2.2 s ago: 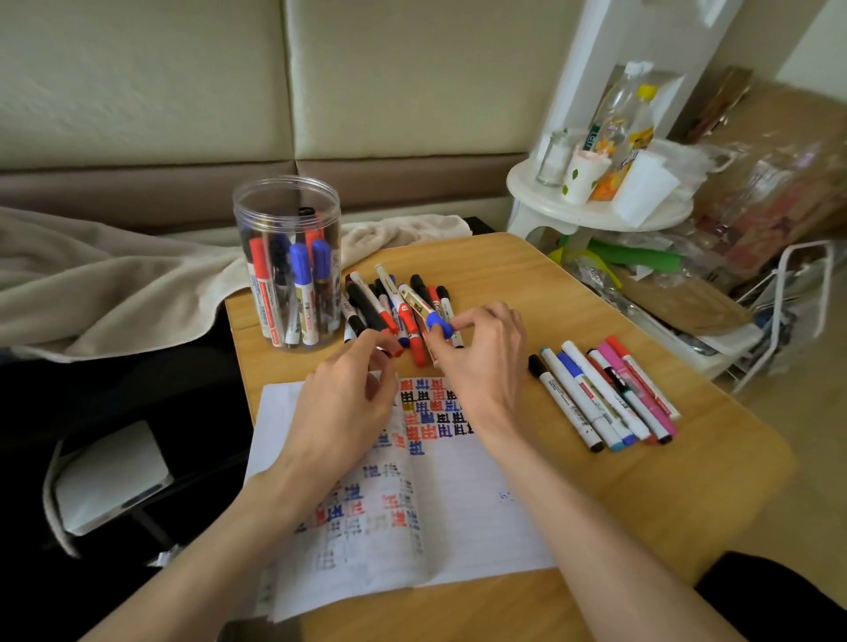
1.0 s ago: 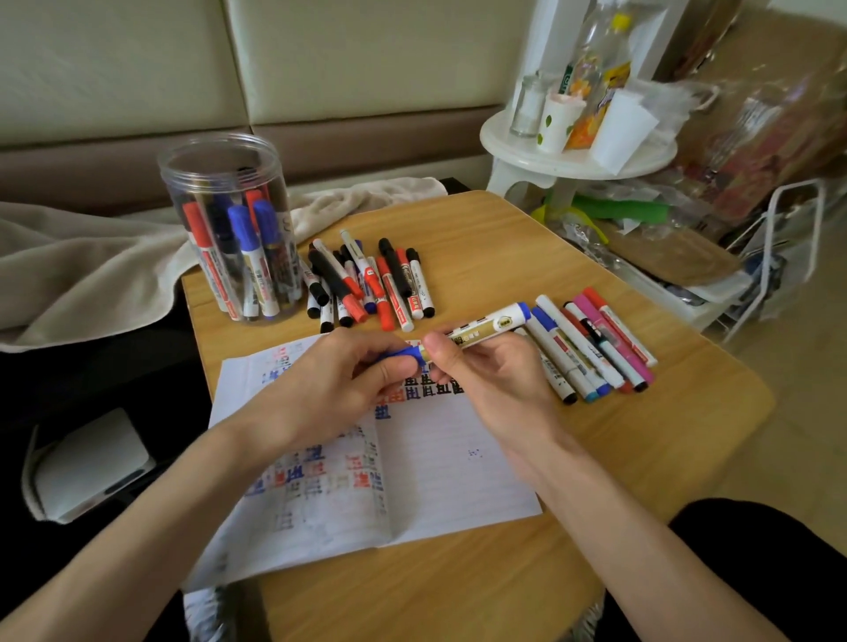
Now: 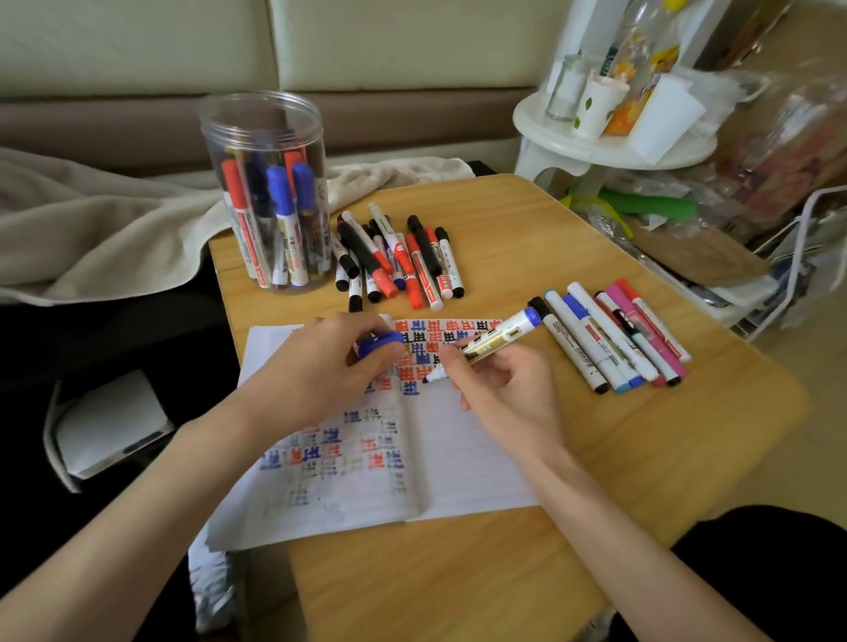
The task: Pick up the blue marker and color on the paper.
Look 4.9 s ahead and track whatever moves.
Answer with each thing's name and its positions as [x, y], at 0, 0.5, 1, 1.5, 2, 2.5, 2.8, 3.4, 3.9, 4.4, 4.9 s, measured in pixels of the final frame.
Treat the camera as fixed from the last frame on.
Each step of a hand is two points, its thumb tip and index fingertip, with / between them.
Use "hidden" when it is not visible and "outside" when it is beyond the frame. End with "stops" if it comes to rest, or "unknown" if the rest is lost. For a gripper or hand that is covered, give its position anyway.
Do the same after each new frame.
right hand: [441, 350]/[449, 367] [437, 355]/[444, 369] [445, 351]/[450, 369] [444, 358]/[447, 370] [438, 362]/[442, 374] [448, 351]/[451, 364] [445, 353]/[446, 367] [443, 354]/[447, 373] [443, 356]/[448, 374] [449, 351]/[451, 365] [460, 349]/[465, 369]

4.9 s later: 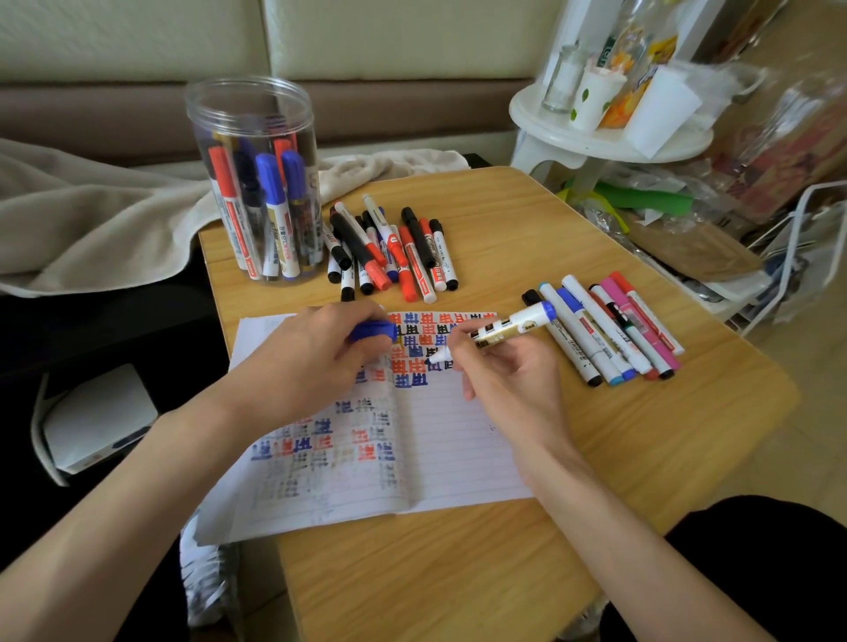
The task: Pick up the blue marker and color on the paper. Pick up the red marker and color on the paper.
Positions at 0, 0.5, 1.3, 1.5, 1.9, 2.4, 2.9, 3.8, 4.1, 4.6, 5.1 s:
white and gold blue marker: [496, 331] [481, 327] [456, 326] [457, 325] [452, 344] [452, 338] [440, 292] [238, 56] [255, 101] hidden hidden
blue marker cap: [373, 331] [384, 330] [392, 324] [393, 325] [388, 340] [388, 335] [382, 264] outside [237, 43] hidden hidden
left hand: [388, 335]/[392, 329] [386, 338]/[407, 325] [402, 334]/[417, 322] [406, 338]/[418, 318] [397, 348]/[406, 334] [396, 340]/[408, 320] [404, 279]/[406, 265] outside [243, 37]/outside [311, 169]/[267, 139] [351, 191]/[330, 152]
right hand: [453, 340]/[458, 361] [444, 336]/[454, 322] [464, 318]/[445, 321] [471, 324]/[461, 327] [462, 353]/[457, 333] [460, 347]/[455, 328] [453, 310]/[443, 288] [435, 291]/[438, 246] [435, 292]/[436, 249] [433, 296]/[433, 257] [434, 296]/[437, 261]

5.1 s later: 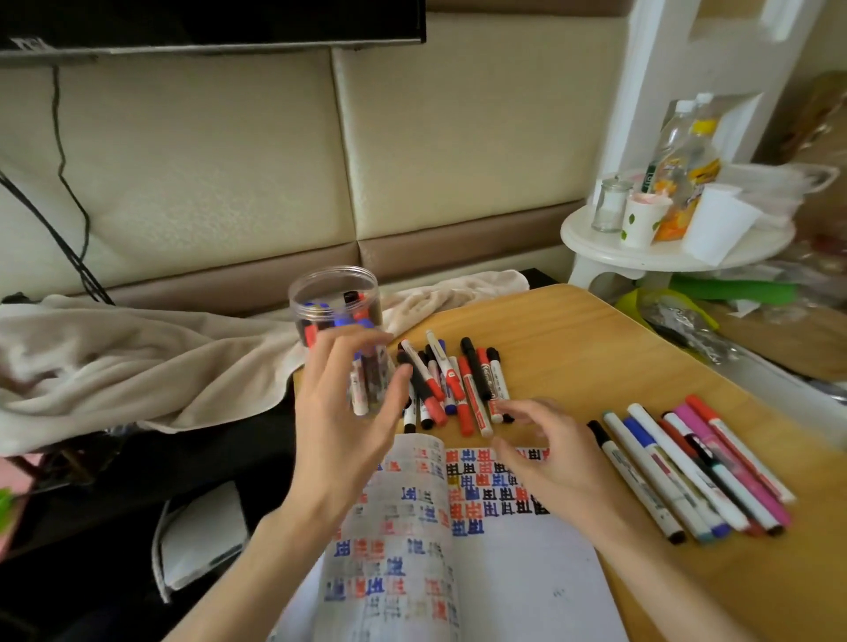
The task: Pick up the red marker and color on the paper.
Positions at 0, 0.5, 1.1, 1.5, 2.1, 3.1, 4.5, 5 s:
white retractable marker with red end: [443, 363] [443, 363] [443, 363] [453, 364] [525, 437] [516, 427] [552, 479] [558, 480]
left hand: [404, 366]/[387, 337] [452, 448]/[461, 422] [448, 435]/[457, 414] [435, 428]/[444, 409] [488, 472]/[492, 457] [485, 466]/[487, 453] [457, 486]/[466, 480] [456, 486]/[464, 480]
right hand: [489, 438]/[490, 401] [500, 427]/[509, 390] [450, 399]/[469, 379] [462, 384]/[477, 382] [586, 387]/[587, 375] [508, 436]/[550, 391] [505, 495]/[506, 497] [511, 492]/[512, 498]

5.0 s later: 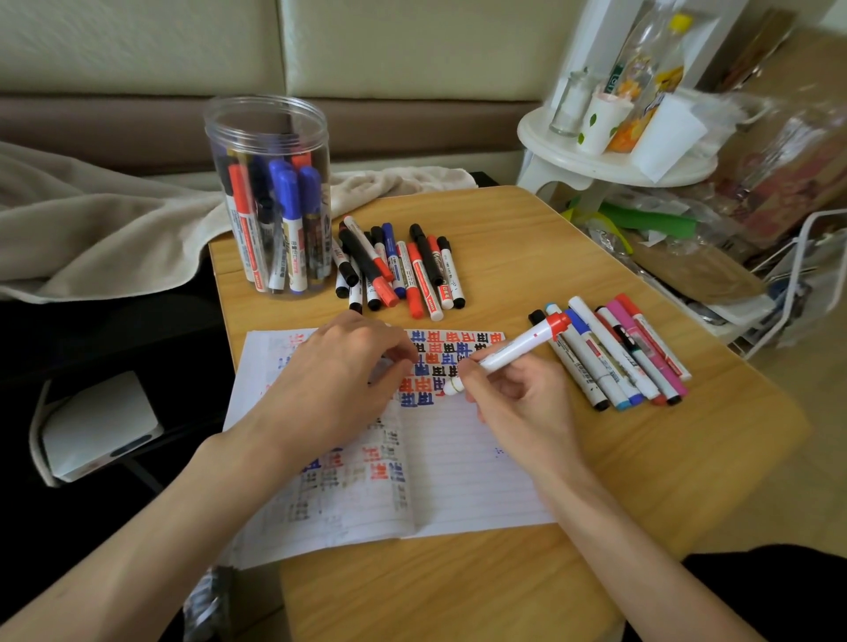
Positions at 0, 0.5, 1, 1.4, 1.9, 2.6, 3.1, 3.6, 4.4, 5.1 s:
white retractable marker with red end: [508, 353] [507, 353] [501, 356] [512, 351] [502, 356] [507, 354] [511, 353] [507, 354] [498, 343] [454, 337]
left hand: [408, 357]/[416, 353] [407, 356]/[415, 351] [406, 356]/[414, 352] [408, 357]/[416, 351] [407, 358]/[415, 352] [407, 359]/[415, 353] [408, 358]/[416, 352] [407, 358]/[415, 353] [405, 360]/[415, 352] [448, 325]/[456, 333]
right hand: [463, 364]/[463, 370] [460, 370]/[462, 371] [453, 376]/[455, 375] [466, 367]/[467, 370] [458, 367]/[458, 370] [463, 367]/[463, 372] [465, 368]/[465, 371] [461, 374]/[462, 376] [480, 340]/[534, 277] [425, 360]/[497, 253]

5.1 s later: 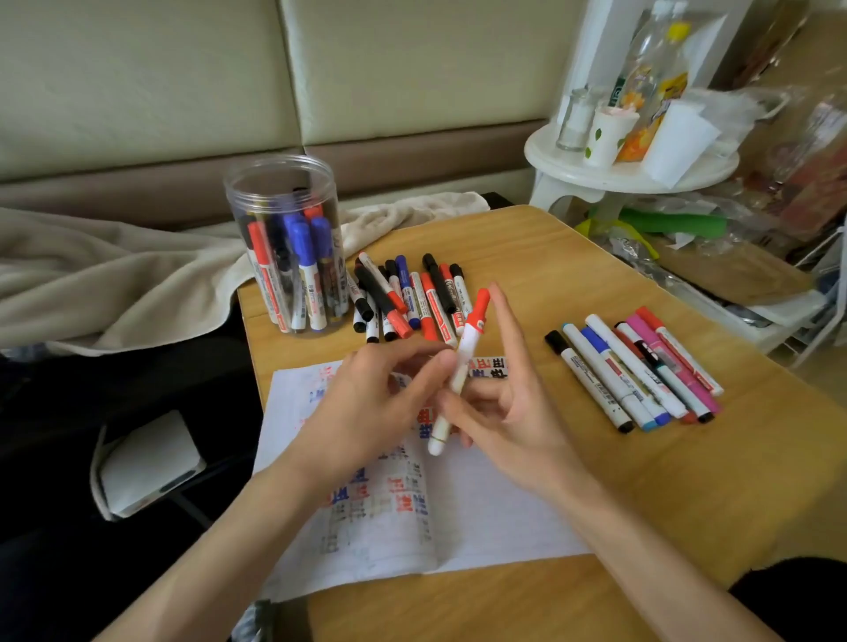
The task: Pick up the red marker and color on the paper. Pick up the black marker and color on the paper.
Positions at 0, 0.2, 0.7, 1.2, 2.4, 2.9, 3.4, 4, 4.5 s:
white retractable marker with red end: [461, 368] [441, 342] [210, 23] [253, 143] hidden hidden hidden hidden hidden
black marker with red end: [377, 294] [377, 294] [377, 294] [377, 294] [377, 294] [377, 294] [374, 293] [463, 289] [528, 354]
red marker cap: [400, 324] [400, 324] [400, 324] [400, 324] [400, 324] [400, 324] [397, 320] [428, 344] [449, 374]
left hand: [454, 357]/[464, 363] [444, 336]/[449, 341] [230, 37]/[214, 22] [253, 128]/[220, 50] [335, 226]/[316, 185] [392, 332]/[403, 308] [361, 329]/[370, 308] [449, 346]/[449, 344] [471, 377]/[459, 397]
right hand: [435, 392]/[498, 283] [421, 386]/[490, 267] [426, 349]/[470, 259] [435, 348]/[469, 267] [451, 336]/[464, 293] [455, 342]/[465, 305] [386, 317]/[408, 325] [454, 356]/[452, 345] [494, 354]/[481, 377]

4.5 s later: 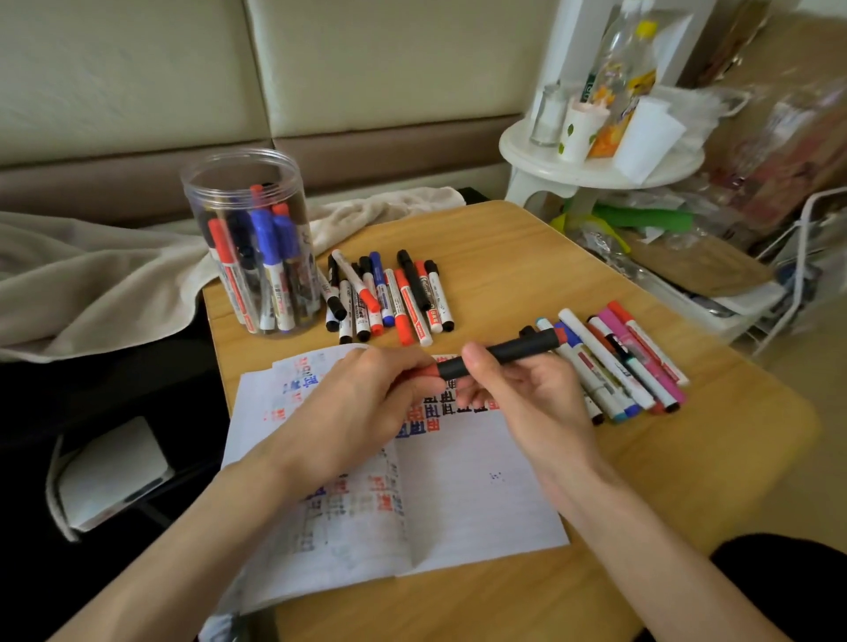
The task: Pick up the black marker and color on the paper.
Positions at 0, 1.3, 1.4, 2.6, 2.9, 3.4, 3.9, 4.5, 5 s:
black marker with red end: [503, 352] [506, 379] [506, 379] [507, 382] [499, 386] [515, 379] [506, 382] stops
red marker cap: [423, 375] [382, 402] stops
left hand: [446, 376]/[434, 398] [410, 410]/[403, 410] stops
right hand: [468, 353]/[456, 376] [468, 390]/[468, 390] [466, 392]/[465, 391] [467, 399]/[467, 395] [460, 403]/[461, 401] [473, 396]/[474, 395] [464, 397]/[464, 394] [461, 403]/[460, 402] [464, 398]/[464, 396]

